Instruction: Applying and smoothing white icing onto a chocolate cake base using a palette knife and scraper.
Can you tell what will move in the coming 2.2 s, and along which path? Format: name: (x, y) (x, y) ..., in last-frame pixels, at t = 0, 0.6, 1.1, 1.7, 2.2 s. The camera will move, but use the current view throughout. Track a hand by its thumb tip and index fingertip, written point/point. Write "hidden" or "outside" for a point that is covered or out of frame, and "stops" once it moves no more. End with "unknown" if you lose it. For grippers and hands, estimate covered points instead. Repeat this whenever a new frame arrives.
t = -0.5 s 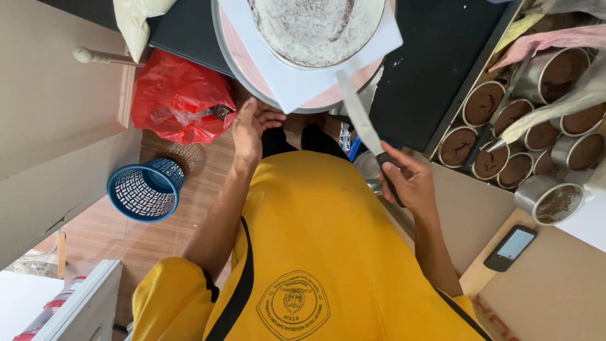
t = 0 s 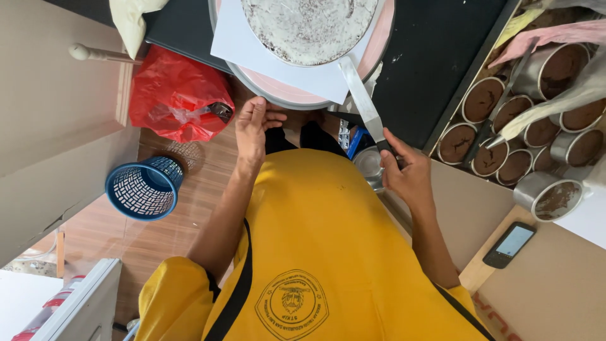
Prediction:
palette knife with black handle: (369, 116) (424, 110) (399, 102) (401, 107) (397, 111)
white-iced chocolate cake on square board: (309, 21) (307, 18) (295, 17) (294, 7) outside
left hand: (260, 100)/(270, 101) (272, 105)/(281, 107) (261, 106)/(269, 106) (215, 84)/(222, 75) (205, 35)/(205, 57)
right hand: (383, 154)/(383, 131) (415, 152)/(420, 136) (406, 135)/(412, 121) (411, 131)/(417, 112) (324, 126)/(316, 119)

